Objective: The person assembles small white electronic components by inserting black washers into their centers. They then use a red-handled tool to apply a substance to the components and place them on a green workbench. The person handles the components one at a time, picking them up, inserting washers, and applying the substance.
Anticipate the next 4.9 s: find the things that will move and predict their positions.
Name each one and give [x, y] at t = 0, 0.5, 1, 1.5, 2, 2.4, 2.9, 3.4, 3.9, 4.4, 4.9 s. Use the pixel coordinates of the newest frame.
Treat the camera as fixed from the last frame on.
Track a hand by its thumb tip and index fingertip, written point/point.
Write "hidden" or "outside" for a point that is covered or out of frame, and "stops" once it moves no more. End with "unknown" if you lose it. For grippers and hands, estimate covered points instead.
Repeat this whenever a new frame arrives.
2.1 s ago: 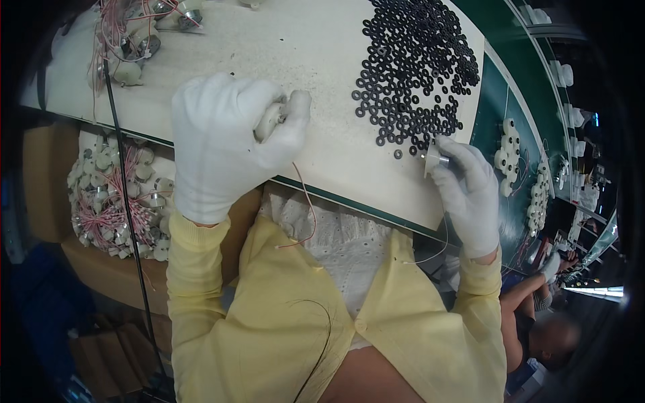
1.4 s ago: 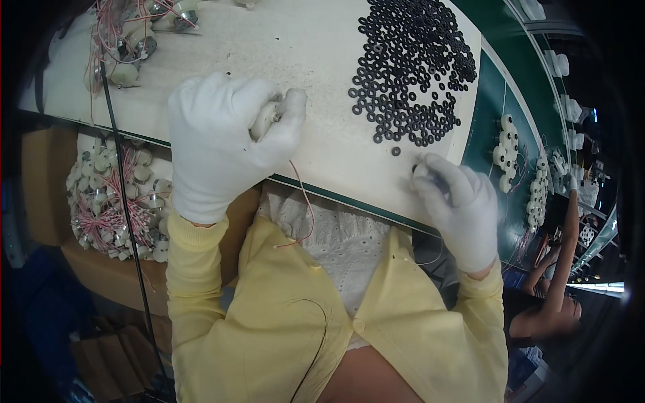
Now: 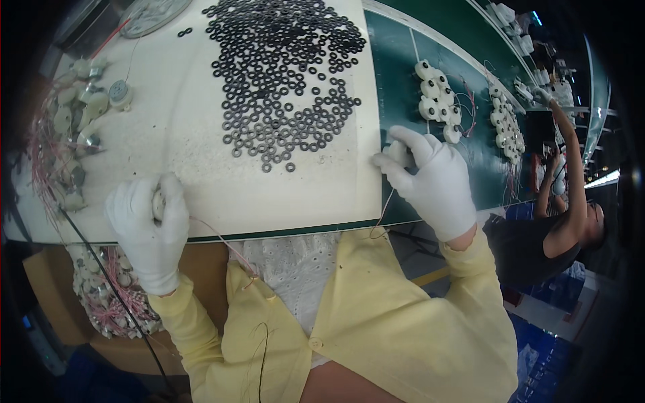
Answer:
white round motor with wires: [397, 154] [434, 148] [438, 139] [442, 130] stops
white round motor with wires: [159, 205] [151, 210] [238, 217] [361, 225] [372, 145] [349, 175] [317, 161] [332, 193] [343, 182] [362, 202] [344, 199]
black washer: [290, 167] [290, 167] [290, 167] [290, 167] [290, 167] [290, 167] [296, 164] [320, 189] [336, 198] stops
left hand: [167, 178]/[163, 187] [159, 184]/[158, 190] [282, 318]/[273, 269] [134, 85]/[131, 63] [161, 173]/[155, 159] [180, 176]/[170, 174] [185, 172]/[170, 171] [184, 171]/[173, 170] [179, 173]/[171, 168] [182, 168]/[169, 174] [183, 167]/[169, 175]
right hand: [384, 160]/[399, 135] [425, 152]/[432, 143] [449, 196]/[431, 138] [364, 182]/[326, 202] [378, 158]/[377, 135] [354, 171]/[342, 154] [320, 167]/[315, 146] [336, 203]/[330, 181] [350, 191]/[345, 170] [365, 202]/[360, 187] [342, 205]/[346, 188]

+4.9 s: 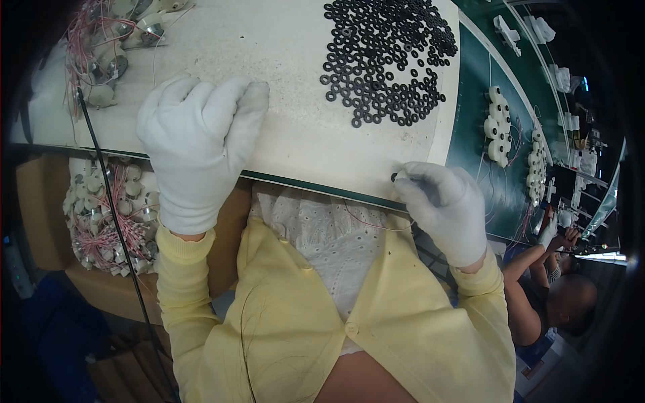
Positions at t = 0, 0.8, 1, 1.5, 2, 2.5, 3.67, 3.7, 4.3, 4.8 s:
white round motor with wires: [407, 181] [441, 156] [452, 165] [478, 140] [489, 144] stops
white round motor with wires: hidden hidden hidden hidden [501, 165] [528, 215] [513, 231] [513, 230] [509, 222] [503, 213]
pile of white motors with pink wires: [106, 42] [106, 42] [106, 42] [106, 42] [106, 42] [106, 42] [133, 32] [139, 30] [158, 34] [157, 30]
black washer: [394, 177] [434, 149] [460, 162] hidden hidden hidden hidden hidden hidden hidden
left hand: [257, 92]/[241, 94] [252, 94]/[240, 90] [242, 99]/[233, 89] [231, 97]/[230, 86] [332, 158]/[354, 90] outside outside outside outside outside
right hand: [400, 186]/[410, 172] [440, 159]/[441, 143] [463, 165]/[464, 150] [467, 152]/[474, 135] [398, 201]/[422, 155] [521, 243]/[502, 168] [488, 225]/[446, 173] [487, 224]/[444, 172] [485, 217]/[439, 163] [478, 206]/[432, 154]

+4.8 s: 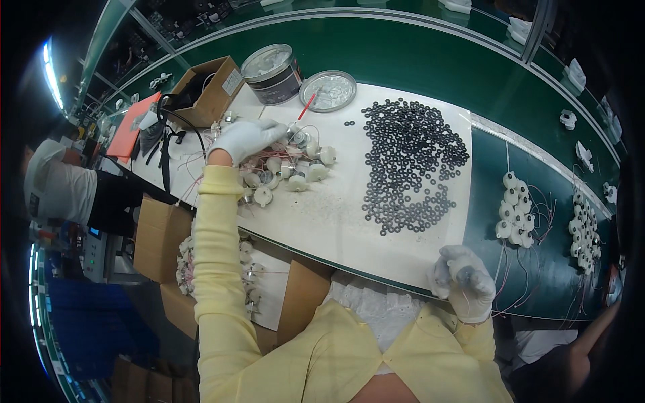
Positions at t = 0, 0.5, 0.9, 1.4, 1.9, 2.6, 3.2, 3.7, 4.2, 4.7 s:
white round motor with wires: [465, 274] [470, 274] [467, 270] [467, 270] [464, 270] [465, 281] [474, 248] [460, 239] stops
white round motor with wires: hidden hidden hidden hidden hidden [340, 174] [340, 174] [340, 174] [340, 174] [342, 195]
red-handled applicator: [307, 106] [305, 107] [305, 107] [308, 102] [289, 97] stops
left hand: [281, 123]/[274, 125] [263, 112]/[257, 120] [277, 113]/[262, 126] [298, 116]/[288, 115] [272, 103]/[261, 109] [322, 190]/[316, 182] [229, 191]/[209, 184] [229, 152]/[222, 149] [299, 196]/[276, 167] [354, 193]/[358, 171]
right hand: [475, 281]/[440, 248] [482, 282]/[449, 248] [478, 275]/[446, 243] [474, 272]/[444, 243] [472, 274]/[441, 245] [463, 275]/[455, 258] [469, 250]/[474, 228] [459, 249]/[467, 232] [459, 250]/[466, 236] [457, 248]/[461, 233]

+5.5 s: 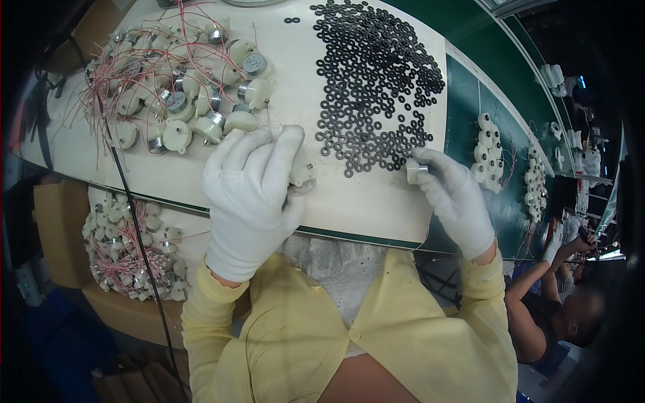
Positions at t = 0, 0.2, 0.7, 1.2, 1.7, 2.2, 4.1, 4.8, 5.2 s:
white round motor with wires: [416, 171] [417, 173] [412, 186] [410, 159] [405, 161] [403, 161] [505, 151] [508, 158] [508, 158]
white round motor with wires: [300, 169] [299, 171] [299, 171] [299, 171] [301, 170] [301, 170] [295, 168] [293, 169] [318, 215]
left hand: [282, 184]/[295, 124] [284, 185]/[295, 125] [286, 180]/[296, 125] [295, 174]/[299, 128] [289, 180]/[299, 127] [288, 179]/[298, 126] [268, 175]/[281, 128] [265, 176]/[269, 130] [315, 232]/[293, 170]
right hand: [423, 178]/[414, 155] [424, 182]/[415, 157] [413, 189]/[411, 172] [411, 165]/[411, 145] [404, 165]/[409, 148] [400, 164]/[406, 148] [503, 148]/[501, 139] [516, 154]/[528, 140] [317, 240]/[321, 224]

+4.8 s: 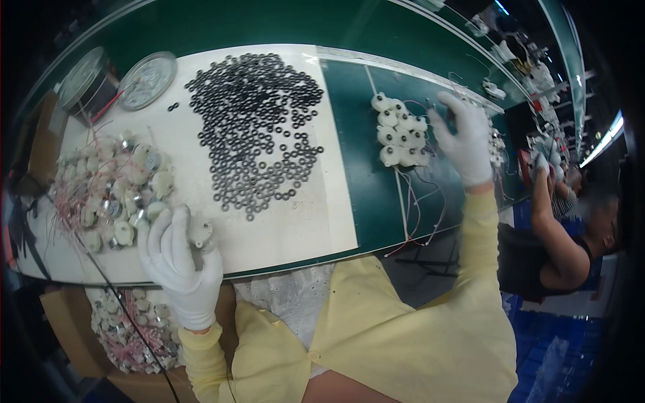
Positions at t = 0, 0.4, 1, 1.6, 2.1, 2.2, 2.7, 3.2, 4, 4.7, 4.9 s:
white round motor with wires: [200, 232] [219, 260] [372, 207] [337, 188] [347, 189] [346, 189] [344, 183] [330, 176] [326, 188] [338, 179] [340, 197]
white round motor with wires: [157, 212] [157, 212] [181, 221] [205, 229] hidden hidden hidden hidden hidden hidden [211, 237]
black washer: hidden hidden hidden hidden hidden hidden hidden hidden [321, 190] [333, 170] [345, 187]
left hand: [196, 242]/[178, 208] [235, 275]/[198, 233] [175, 217]/[161, 193] [203, 223]/[197, 208] [216, 222]/[202, 211] [216, 222]/[201, 210] [217, 224]/[204, 207] [218, 223]/[203, 206] [216, 223]/[199, 210] stops
right hand: [432, 116]/[434, 96] [244, 281]/[228, 267] [387, 187]/[363, 183] [338, 175]/[333, 174] [345, 177]/[345, 178] [346, 181]/[345, 178] [352, 180]/[344, 169] [341, 177]/[331, 165] [342, 183]/[330, 179] [370, 200]/[347, 194] [378, 217]/[365, 193]

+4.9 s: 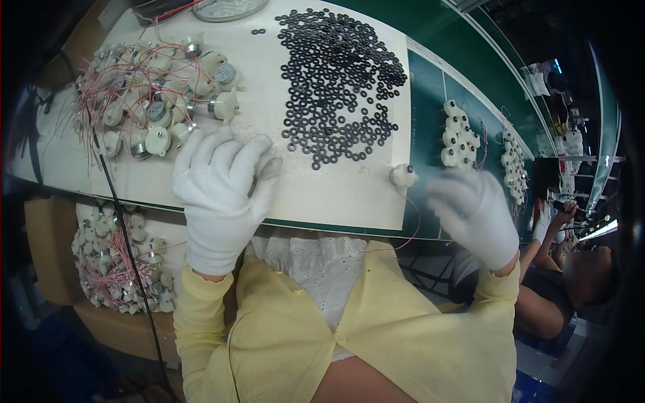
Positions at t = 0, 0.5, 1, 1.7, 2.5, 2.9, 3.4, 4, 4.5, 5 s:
white round motor with wires: [403, 176] [452, 191] [485, 124] [471, 121] hidden hidden hidden hidden hidden hidden
white round motor with wires: [264, 173] [259, 166] [258, 164] [258, 165] [363, 175] [524, 205] [409, 173] [400, 166] [393, 155] [383, 155]
white round motor with wires: [224, 105] [224, 105] [224, 105] [224, 105] [224, 105] [224, 105] [240, 118] [255, 147] stops
black washer: [410, 169] [460, 139] [486, 122] hidden hidden hidden hidden hidden hidden hidden
left hand: [264, 162]/[262, 140] [260, 163]/[260, 142] [254, 158]/[260, 140] [253, 159]/[259, 140] [225, 195]/[215, 131] [234, 155]/[234, 128] [234, 127]/[233, 101] [247, 154]/[247, 128] [253, 153]/[250, 126] [255, 152]/[251, 124]
right hand: [430, 207]/[429, 180] [441, 201]/[445, 178] [483, 135]/[476, 115] [481, 126]/[464, 108] [274, 199]/[218, 189] [535, 308]/[369, 55] [400, 190]/[403, 157] [390, 172]/[397, 153] [396, 156]/[389, 141] [378, 161]/[384, 140]

